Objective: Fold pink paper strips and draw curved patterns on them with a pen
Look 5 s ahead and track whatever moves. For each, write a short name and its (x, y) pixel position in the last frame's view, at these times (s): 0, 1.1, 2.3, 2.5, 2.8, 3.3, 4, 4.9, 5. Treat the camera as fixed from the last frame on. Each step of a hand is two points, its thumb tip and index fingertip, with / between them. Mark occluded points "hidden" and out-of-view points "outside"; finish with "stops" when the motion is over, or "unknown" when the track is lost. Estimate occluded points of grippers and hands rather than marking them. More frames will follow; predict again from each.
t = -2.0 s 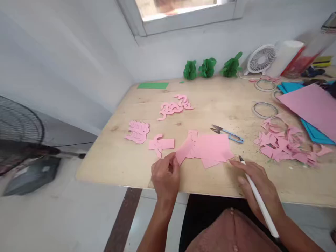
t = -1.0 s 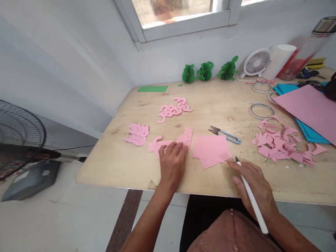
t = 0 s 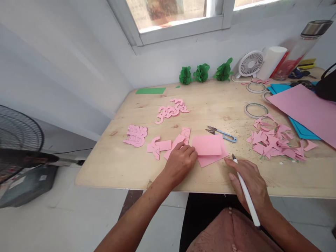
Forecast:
white pen: (246, 191) (263, 213) (257, 215) (253, 210) (252, 207) (245, 202) stops
pink paper sheet: (207, 146) (219, 182) (212, 180) (211, 180) (210, 179) (210, 178) stops
left hand: (192, 153)/(195, 158) (204, 189)/(204, 198) (196, 189)/(202, 193) (195, 187)/(200, 189) (194, 185)/(200, 186) (196, 194)/(202, 185) (215, 204)/(214, 185) stops
right hand: (231, 175)/(227, 162) (236, 188)/(232, 183) (234, 191)/(230, 189) (232, 186)/(229, 186) (231, 183)/(229, 184) (229, 180)/(229, 185) (229, 181)/(228, 181) stops

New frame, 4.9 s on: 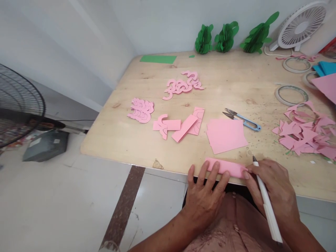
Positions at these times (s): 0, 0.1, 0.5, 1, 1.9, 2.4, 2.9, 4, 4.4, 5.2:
white pen: (267, 200) (268, 200) (268, 200) (275, 203) (273, 209) (274, 210) (276, 211) (255, 217) (256, 217) (260, 216)
left hand: (223, 190)/(227, 174) (223, 190)/(227, 174) (223, 189)/(227, 174) (221, 189)/(227, 174) (220, 188)/(226, 174) (220, 188)/(226, 173) (221, 187)/(227, 173) (221, 186)/(227, 173) (221, 186)/(227, 172) (216, 185)/(226, 173)
right hand: (246, 173)/(246, 174) (246, 173)/(246, 174) (247, 173)/(246, 173) (251, 174)/(251, 172) (252, 181)/(249, 179) (251, 181)/(248, 179) (255, 183)/(251, 177) (242, 190)/(233, 186) (247, 196)/(234, 193) (249, 195)/(239, 191)

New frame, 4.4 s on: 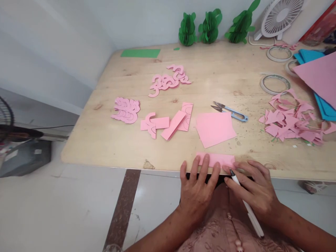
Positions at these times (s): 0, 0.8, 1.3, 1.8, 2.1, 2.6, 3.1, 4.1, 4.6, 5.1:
white pen: (247, 204) (250, 202) (250, 203) (238, 207) (242, 205) (255, 208) (246, 204) (261, 189) (262, 181) (269, 202)
pink paper sheet: (216, 160) (215, 160) (215, 159) (215, 161) (215, 161) (214, 161) (197, 164) (181, 136) stops
pink paper sheet: (216, 130) (216, 130) (216, 130) (216, 130) (216, 130) (216, 130) (216, 130) (218, 129) (224, 152) (225, 164)
left hand: (214, 178)/(218, 165) (209, 178)/(217, 165) (187, 178)/(194, 164) (203, 182)/(209, 167) (199, 179)/(207, 167) (191, 183)/(196, 169) (178, 173)/(189, 167) (206, 145)/(208, 147) (209, 166)/(213, 167) (207, 173)/(215, 174)
right hand: (238, 185)/(226, 183) (240, 184)/(230, 181) (240, 182)/(230, 181) (227, 186)/(217, 181) (234, 187)/(222, 184) (244, 186)/(233, 185) (238, 187)/(225, 184) (247, 168)/(238, 165) (245, 160)/(240, 155) (245, 174)/(242, 174)

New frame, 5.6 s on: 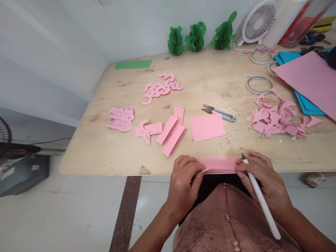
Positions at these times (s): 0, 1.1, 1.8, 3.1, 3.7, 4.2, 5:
white pen: (261, 197) (250, 183) (247, 180) (246, 181) (245, 181) (243, 179) (242, 178)
left hand: (201, 169)/(207, 172) (225, 191)/(226, 174) (223, 188)/(224, 170) (218, 183)/(224, 168) stops
right hand: (240, 171)/(237, 172) (234, 163)/(231, 161) (232, 161)/(229, 161) (231, 160)/(228, 160) stops

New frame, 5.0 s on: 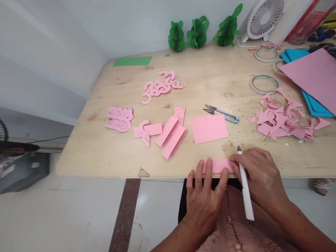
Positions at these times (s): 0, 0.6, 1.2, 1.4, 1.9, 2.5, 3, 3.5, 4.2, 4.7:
white pen: (246, 184) (249, 178) (251, 208) (262, 206) (255, 205) (255, 203) (254, 205) (239, 188) (243, 181) (251, 196)
pink paper sheet: (217, 165) (220, 165) (221, 165) (220, 165) (220, 165) (221, 165) (220, 165) (190, 156) (170, 148) (170, 148)
pink paper sheet: (209, 129) (209, 129) (209, 129) (209, 129) (209, 129) (209, 129) (209, 129) (209, 129) (209, 150) (216, 164)
left hand: (218, 187)/(226, 170) (219, 185)/(225, 171) (219, 185)/(226, 171) (219, 185)/(226, 171) (220, 185)/(228, 171) (205, 187)/(215, 173) (192, 191)/(198, 175) (192, 180)/(191, 161) (210, 171)/(213, 155) (205, 178)/(213, 175)
right hand: (234, 162)/(231, 164) (238, 161)/(237, 159) (240, 187)/(231, 186) (251, 185)/(242, 185) (243, 186)/(236, 185) (245, 185)/(237, 185) (243, 185)/(236, 184) (227, 168)/(218, 161) (231, 164)/(222, 160) (236, 177)/(230, 174)

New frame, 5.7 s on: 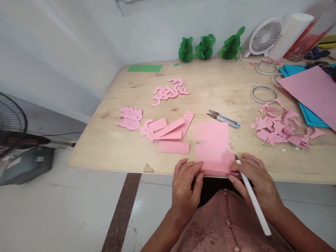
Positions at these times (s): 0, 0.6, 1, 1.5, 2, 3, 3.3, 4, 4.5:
white pen: (253, 196) (250, 193) (249, 191) (249, 191) (249, 191) (247, 188) (247, 189) (235, 199) (239, 196)
left hand: (199, 173)/(205, 165) (211, 194)/(218, 184) (214, 191)/(219, 178) unknown
right hand: (232, 173)/(230, 172) (230, 169)/(228, 171) (231, 170)/(228, 166) (231, 170)/(229, 166) (231, 169)/(230, 166) (230, 168)/(229, 165) (229, 168)/(229, 165) (225, 180)/(216, 175) (227, 177)/(221, 173)

